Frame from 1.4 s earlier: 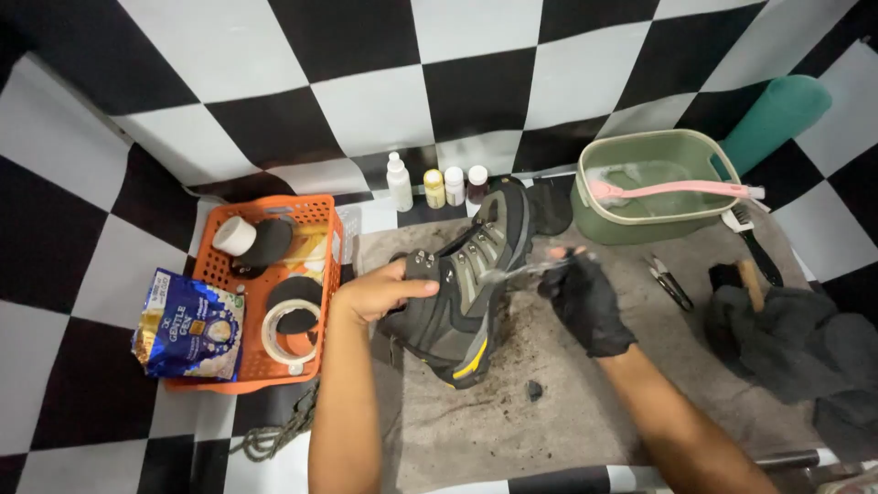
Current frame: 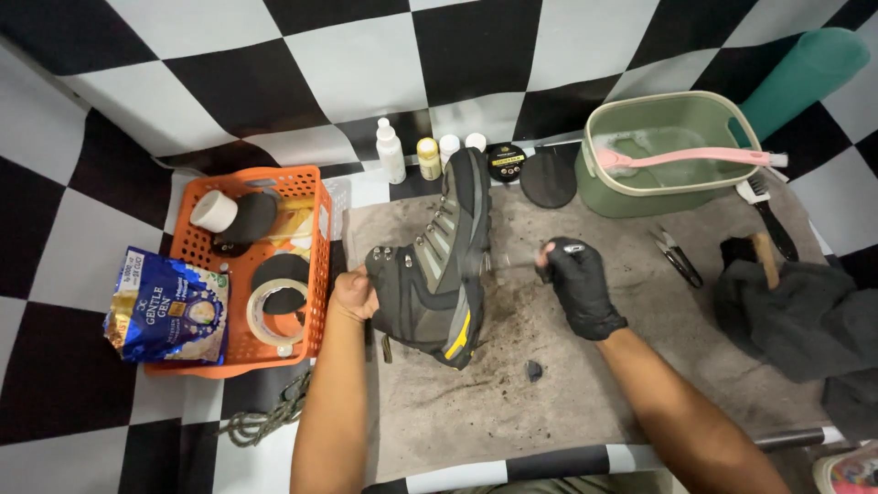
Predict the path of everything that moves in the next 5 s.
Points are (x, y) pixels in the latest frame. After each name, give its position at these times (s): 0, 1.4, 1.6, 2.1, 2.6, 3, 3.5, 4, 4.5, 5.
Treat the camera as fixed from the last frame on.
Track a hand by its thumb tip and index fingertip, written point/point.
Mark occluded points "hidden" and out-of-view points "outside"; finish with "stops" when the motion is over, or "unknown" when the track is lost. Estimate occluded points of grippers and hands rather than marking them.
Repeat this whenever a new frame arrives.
clear toothbrush: (513, 261) (501, 279) (498, 276) (508, 258) (504, 263) (653, 170) (653, 147) (665, 195) (519, 249) (509, 238)
left hand: (366, 285)/(399, 258) (376, 291)/(393, 288) (378, 289)/(395, 286) (378, 288)/(400, 281) (376, 289)/(395, 281) (374, 288)/(398, 278) (375, 287)/(397, 281) (377, 284)/(396, 286) (380, 283)/(398, 286) (380, 285)/(389, 296)
right hand: (545, 241)/(541, 260) (536, 257)/(537, 275) (537, 254)/(537, 272) (545, 246)/(541, 261) (539, 250)/(535, 270) (675, 173)/(684, 192) (677, 138)/(679, 150) (693, 191)/(688, 204) (564, 232)/(553, 251) (548, 233)/(534, 247)

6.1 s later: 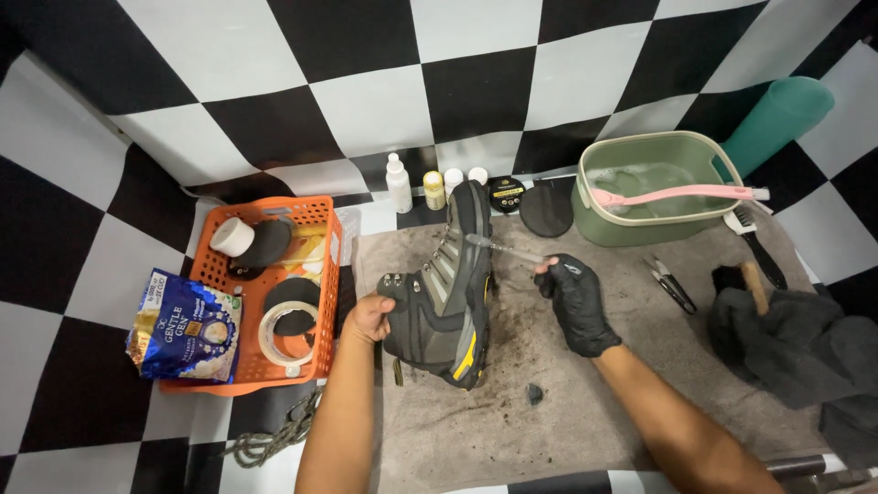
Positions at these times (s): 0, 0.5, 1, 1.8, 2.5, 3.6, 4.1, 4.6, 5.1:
clear toothbrush: (512, 251) (513, 284) (510, 260) (506, 257) (505, 274) (503, 275) (504, 276) (503, 272) (647, 172)
white spray bottle: (398, 184) (398, 184) (398, 184) (395, 176) (414, 325) (414, 323) (380, 283) (401, 185) (401, 183)
left hand: (384, 308)/(396, 313) (385, 305)/(398, 311) (401, 252)/(390, 281) (401, 181)/(383, 172) (380, 272)/(448, 317) (449, 316)/(422, 368) (414, 265)/(403, 316) (408, 184)/(400, 162) (400, 197)/(365, 178)
right hand: (549, 257)/(539, 273) (546, 268)/(547, 288) (544, 257)/(537, 276) (544, 255)/(537, 274) (542, 260)/(539, 281) (539, 260)/(535, 281) (540, 261)/(535, 281) (540, 258)/(535, 276) (664, 179)/(671, 182)

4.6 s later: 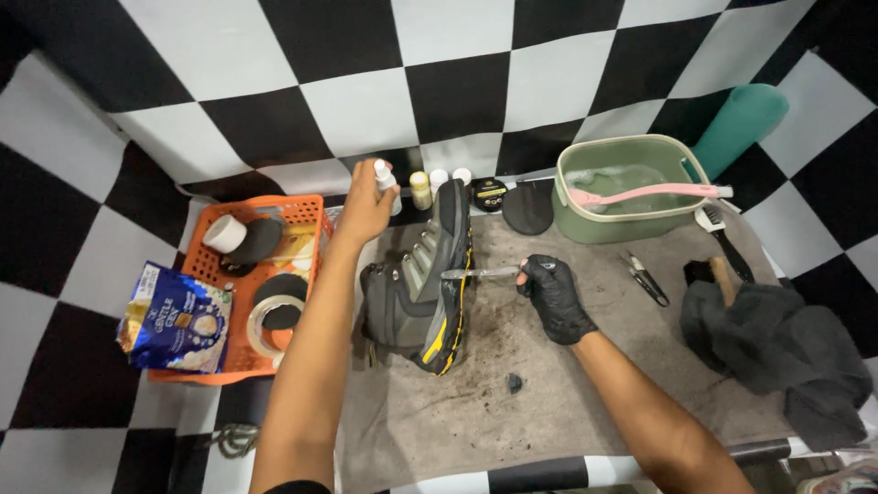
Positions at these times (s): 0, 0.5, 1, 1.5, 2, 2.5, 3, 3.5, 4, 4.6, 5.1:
clear toothbrush: (487, 272) (619, 174) (630, 189) (585, 216) (487, 250) (475, 292) (476, 276) (474, 284) (469, 281) (469, 281) (489, 279)
left hand: (396, 187)/(387, 165) (387, 198)/(354, 181) (354, 250)/(388, 243) (349, 253)/(397, 251) (347, 252)/(396, 253) (347, 254)/(392, 255) stops
right hand: (522, 258)/(517, 275) (634, 181)/(642, 184) (651, 194)/(653, 202) (626, 220)/(617, 229) (525, 248)/(516, 259) (508, 271)/(506, 284) (504, 265)/(499, 284) (498, 272)/(496, 294) (496, 275)/(492, 292) (496, 273)/(492, 294) (517, 263)/(516, 282)

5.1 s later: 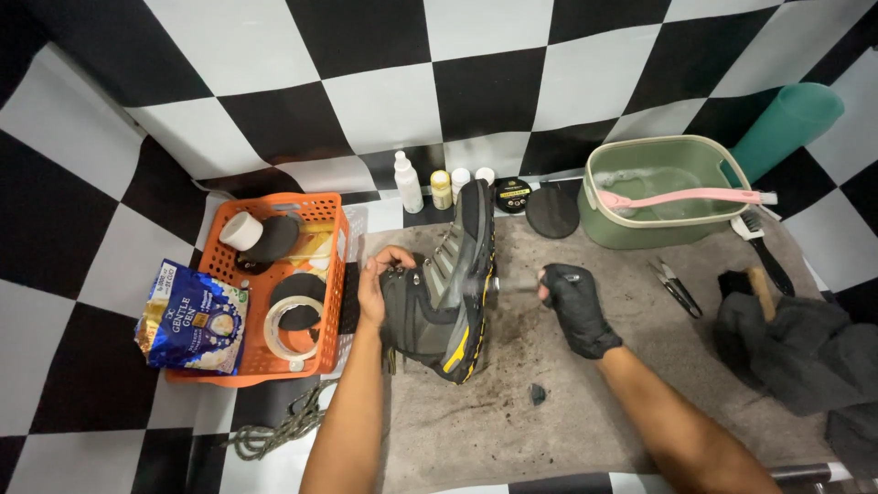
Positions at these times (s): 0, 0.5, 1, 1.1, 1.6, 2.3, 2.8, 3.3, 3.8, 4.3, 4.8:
clear toothbrush: (509, 284) (511, 261) (508, 257) (510, 279) (517, 288) (596, 257) (656, 233) (511, 278) (509, 247) (506, 281) (511, 259)
right hand: (539, 268)/(537, 289) (544, 262)/(539, 281) (544, 258)/(537, 279) (546, 262)/(544, 283) (550, 272)/(551, 285) (648, 196)/(654, 202) (684, 228)/(672, 236) (549, 260)/(544, 282) (549, 255)/(536, 270) (538, 269)/(536, 288) (547, 257)/(540, 274)

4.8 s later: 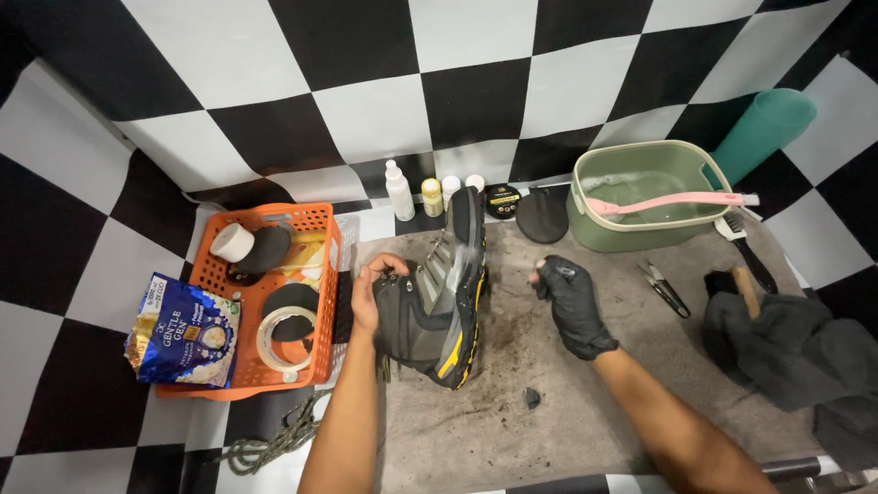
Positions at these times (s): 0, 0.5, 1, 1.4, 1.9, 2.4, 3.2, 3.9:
clear toothbrush: (502, 263) (499, 266) (494, 281) (495, 280) (506, 288) (509, 261) (514, 267) (501, 308)
right hand: (538, 260)/(531, 277) (532, 264)/(525, 284) (524, 273)/(523, 292) (527, 271)/(526, 290) (538, 267)/(535, 284) (548, 264)/(542, 280) (546, 266)/(547, 289) (530, 289)/(539, 307)

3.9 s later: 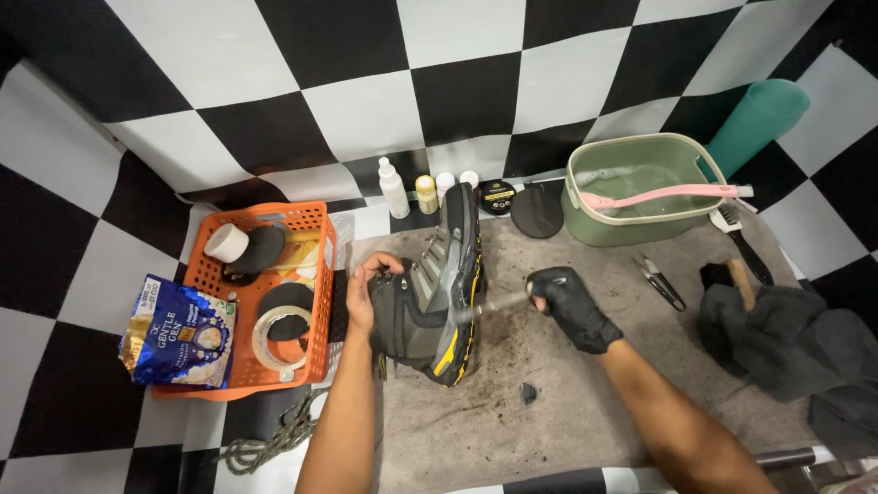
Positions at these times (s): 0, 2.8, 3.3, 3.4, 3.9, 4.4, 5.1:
clear toothbrush: (497, 305) (673, 228) (619, 190) (610, 187) (635, 220) (573, 289) (466, 324)
left hand: (355, 262)/(397, 266) (430, 465)/(417, 493) (414, 459)/(395, 480) (411, 462)/(388, 482) (394, 416)/(372, 403) (402, 359)/(366, 328) (408, 362)/(374, 331)
right hand: (526, 285)/(534, 303) (726, 256)/(703, 255) (635, 189)/(643, 206) (617, 191)/(627, 205) (668, 236)/(671, 233) (612, 295)/(599, 289) (499, 333)/(493, 321)

